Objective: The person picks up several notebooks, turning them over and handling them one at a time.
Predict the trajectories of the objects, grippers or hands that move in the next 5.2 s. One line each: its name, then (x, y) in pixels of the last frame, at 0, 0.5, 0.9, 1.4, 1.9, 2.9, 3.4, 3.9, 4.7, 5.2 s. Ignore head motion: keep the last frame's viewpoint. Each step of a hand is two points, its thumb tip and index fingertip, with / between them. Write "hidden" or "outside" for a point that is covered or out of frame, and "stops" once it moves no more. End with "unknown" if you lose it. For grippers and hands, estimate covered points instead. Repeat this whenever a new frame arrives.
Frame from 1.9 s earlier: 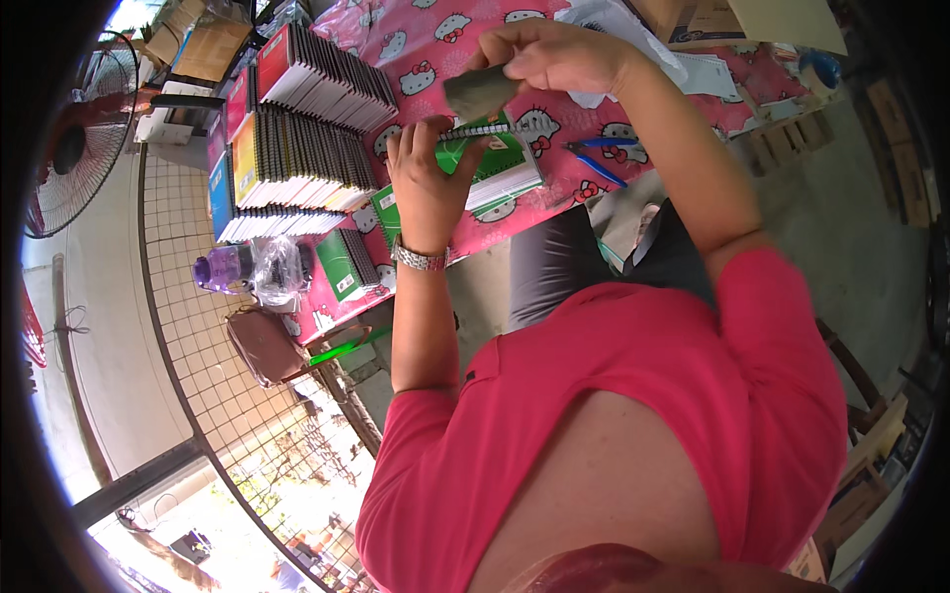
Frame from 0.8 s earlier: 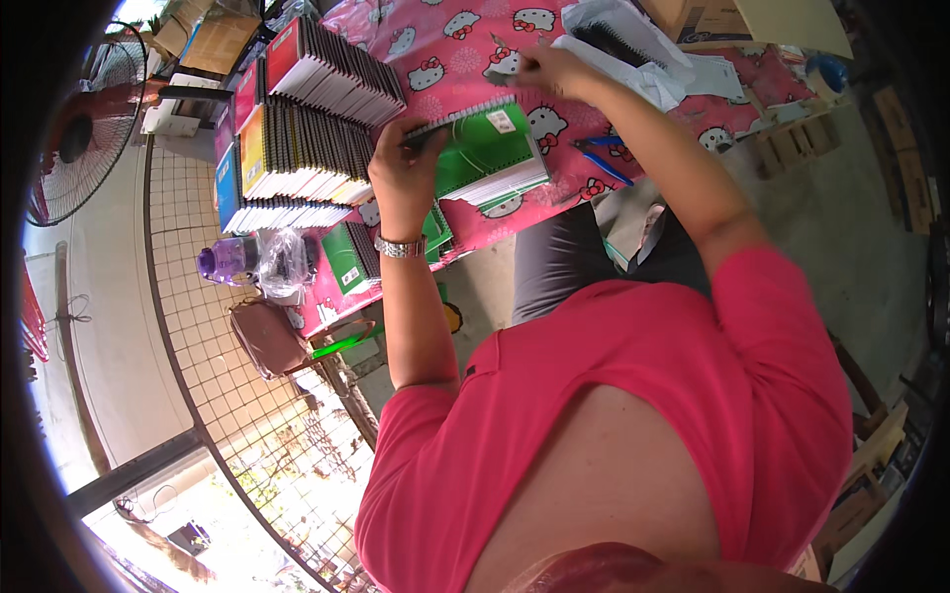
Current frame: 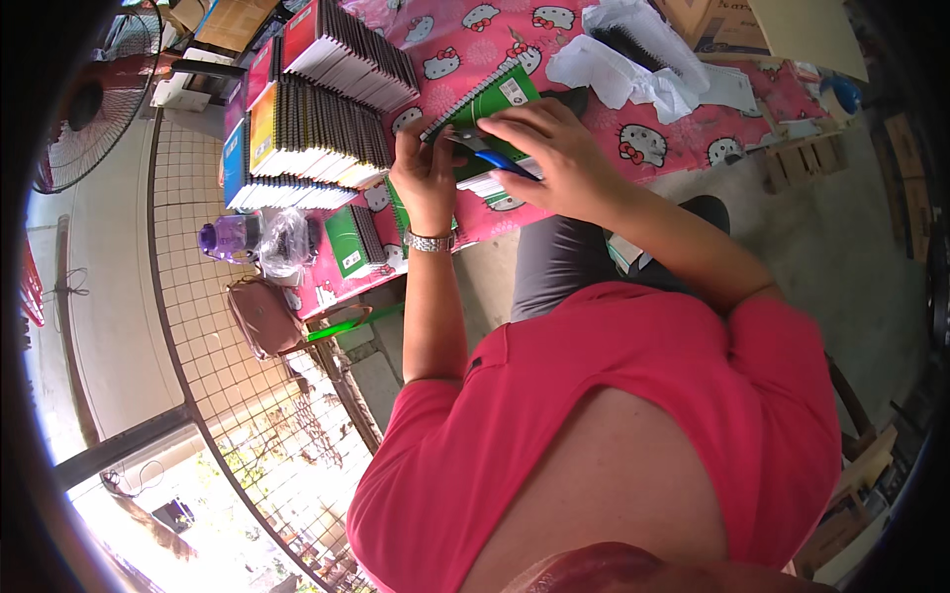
dark grey stone: (567, 101) (567, 101) (567, 101) (567, 101) (567, 101) hidden hidden hidden (554, 102) (527, 100)
blue-handled pliers: (493, 156) (479, 182) (606, 150) (618, 152) stops
green notebook: (478, 110) (469, 107) (396, 186) (421, 193) stops
green notebook: (511, 127) (511, 127) (511, 127) (511, 127) (489, 147) (507, 125) stops
black spiral coil: hidden hidden hidden hidden hidden (538, 119) (526, 119) (540, 117) (571, 117) (517, 120)
left hand: (439, 126)/(442, 122) (431, 144)/(425, 130) (346, 159)/(347, 151) (493, 148)/(483, 124) (457, 143)/(461, 126) (514, 134)/(506, 118) (512, 129)/(502, 112) (517, 129)/(508, 103) (516, 139)/(486, 116) (517, 134)/(483, 115)
right hand: (503, 174)/(489, 125) (468, 190)/(458, 173) (601, 157)/(597, 134) (632, 50)/(636, 46) (600, 48)/(597, 45) (549, 123)/(531, 112) (541, 123)/(521, 109) (538, 127)/(529, 104) (547, 115)/(547, 96) (545, 98)/(518, 89)

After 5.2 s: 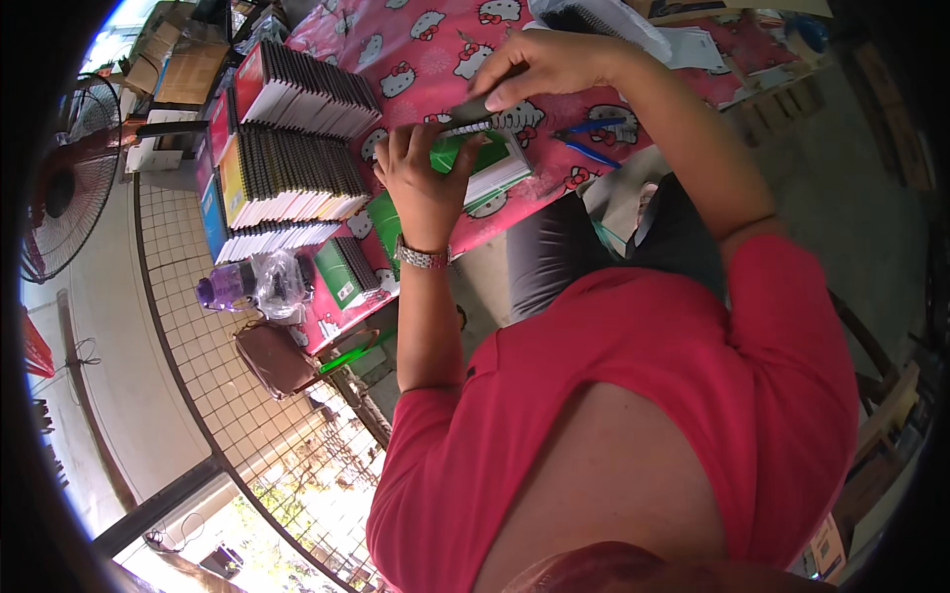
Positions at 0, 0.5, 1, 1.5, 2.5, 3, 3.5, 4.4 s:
dark grey stone: (475, 110) (457, 92) (420, 122) (520, 92) (518, 103) stops
blue-handled pliers: (586, 139) (586, 139) (586, 139) (586, 139) (460, 193) (439, 187) (438, 194) (592, 129)
green notebook: (462, 142) (454, 144) (445, 143) (455, 137) (443, 126) (447, 122) (447, 136) (417, 257)
black spiral coil: (475, 127) (472, 132) (449, 133) (437, 110) (423, 116) (430, 115) (424, 124) hidden
left hand: (478, 142)/(441, 129) (478, 143)/(436, 127) (438, 151)/(406, 140) (414, 140)/(401, 139) (409, 148)/(404, 147) (410, 165)/(401, 153) (404, 176)/(396, 167) (483, 167)/(489, 152)
right hand: (496, 101)/(470, 97) (480, 95)/(457, 92) (441, 108)/(422, 116) (512, 100)/(517, 89) (476, 202)/(444, 158) (458, 202)/(430, 160) (455, 197)/(444, 178) (584, 28)/(584, 23)

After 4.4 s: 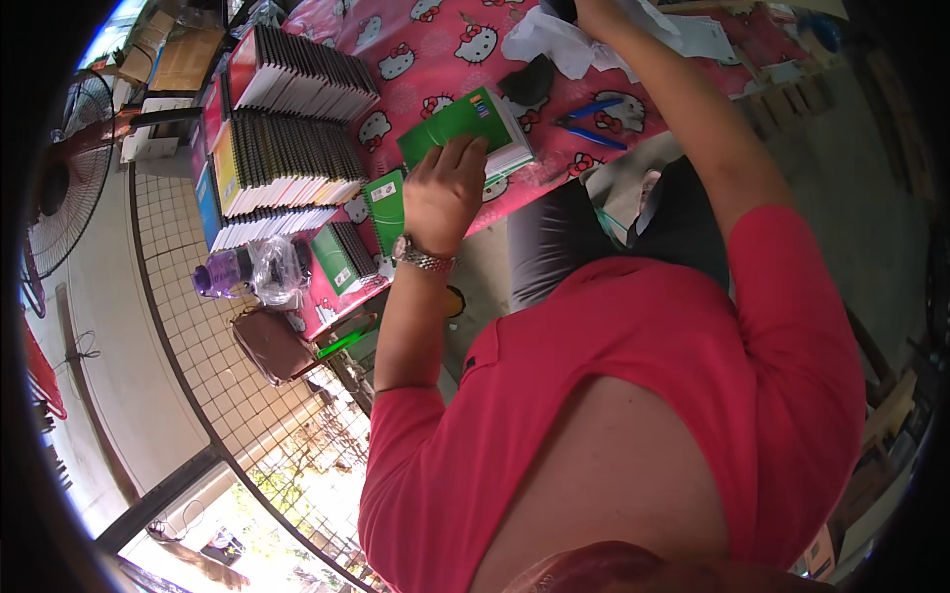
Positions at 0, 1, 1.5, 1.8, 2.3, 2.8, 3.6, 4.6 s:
black spiral coil: hidden (499, 108) hidden hidden hidden hidden (556, 79) (562, 68)
left hand: (477, 158)/(484, 142) (443, 134)/(440, 88) (449, 173)/(476, 125) (450, 187)/(481, 140) stops
right hand: (579, 15)/(580, 10) (506, 111)/(462, 84) (510, 122)/(462, 115) (517, 114)/(463, 109) (500, 123)/(460, 114) (495, 128)/(462, 115) (484, 133)/(466, 126) (491, 129)/(453, 115)

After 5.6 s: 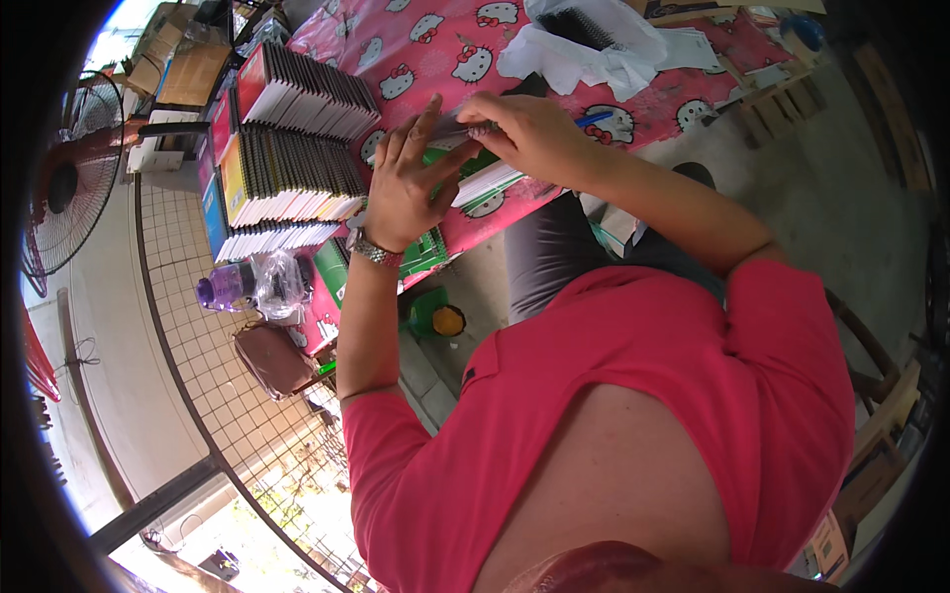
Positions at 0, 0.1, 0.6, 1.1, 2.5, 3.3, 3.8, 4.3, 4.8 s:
dark grey stone: (528, 86) (528, 86) (528, 86) (528, 86) (528, 86) (528, 86) (528, 86) (467, 113) (458, 100)
green notebook: (457, 150) (466, 146) (463, 141) (464, 142) (434, 158) (450, 154) (467, 143) (459, 152) (457, 147)
black spiral coil: (484, 129) (488, 126) (526, 103) hidden (463, 119) (465, 138) (475, 147) (456, 144) (470, 136)
white paper sheet: hidden (458, 133) (501, 127) (682, 48) stops
left hand: (447, 174)/(478, 142) (448, 175)/(482, 141) (433, 170)/(464, 129) (421, 158)/(445, 114) (459, 123)/(436, 99) (457, 147)/(440, 113) (461, 153)/(453, 141) (463, 148)/(435, 139) (479, 143)/(437, 132)
right hand: (475, 135)/(471, 122) (483, 128)/(477, 114) (517, 114)/(510, 107) (707, 28)/(707, 23) (484, 117)/(462, 108) (468, 134)/(457, 118) (509, 70)/(506, 47) (484, 108)/(443, 109) (484, 98)/(443, 106)

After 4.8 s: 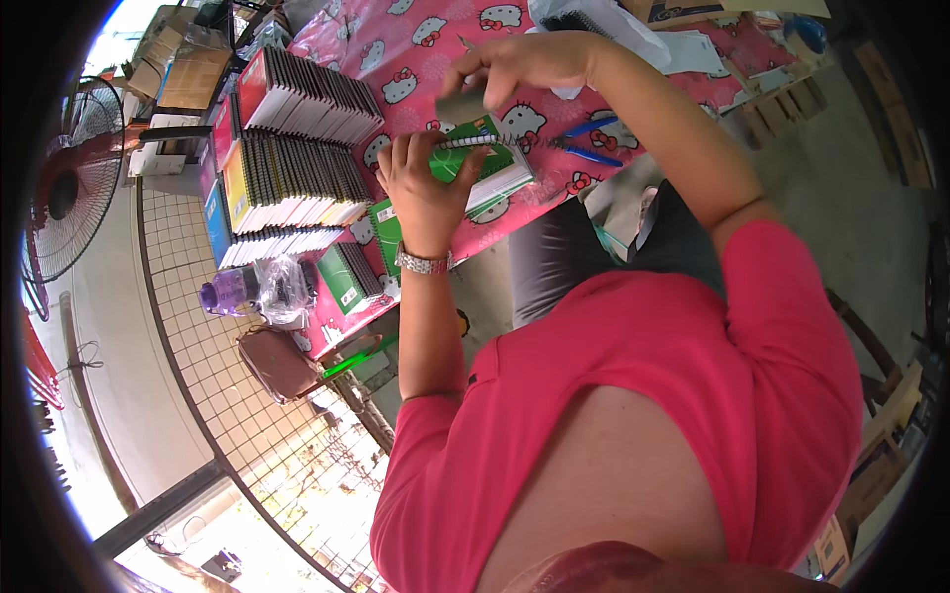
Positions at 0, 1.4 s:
dark grey stone: (463, 105) (525, 97)
green notebook: (462, 151) (448, 132)
black spiral coil: (475, 141) (427, 116)
left hand: (484, 148)/(442, 136) (400, 162)/(404, 158)
right hand: (490, 103)/(448, 110) (575, 155)/(568, 126)

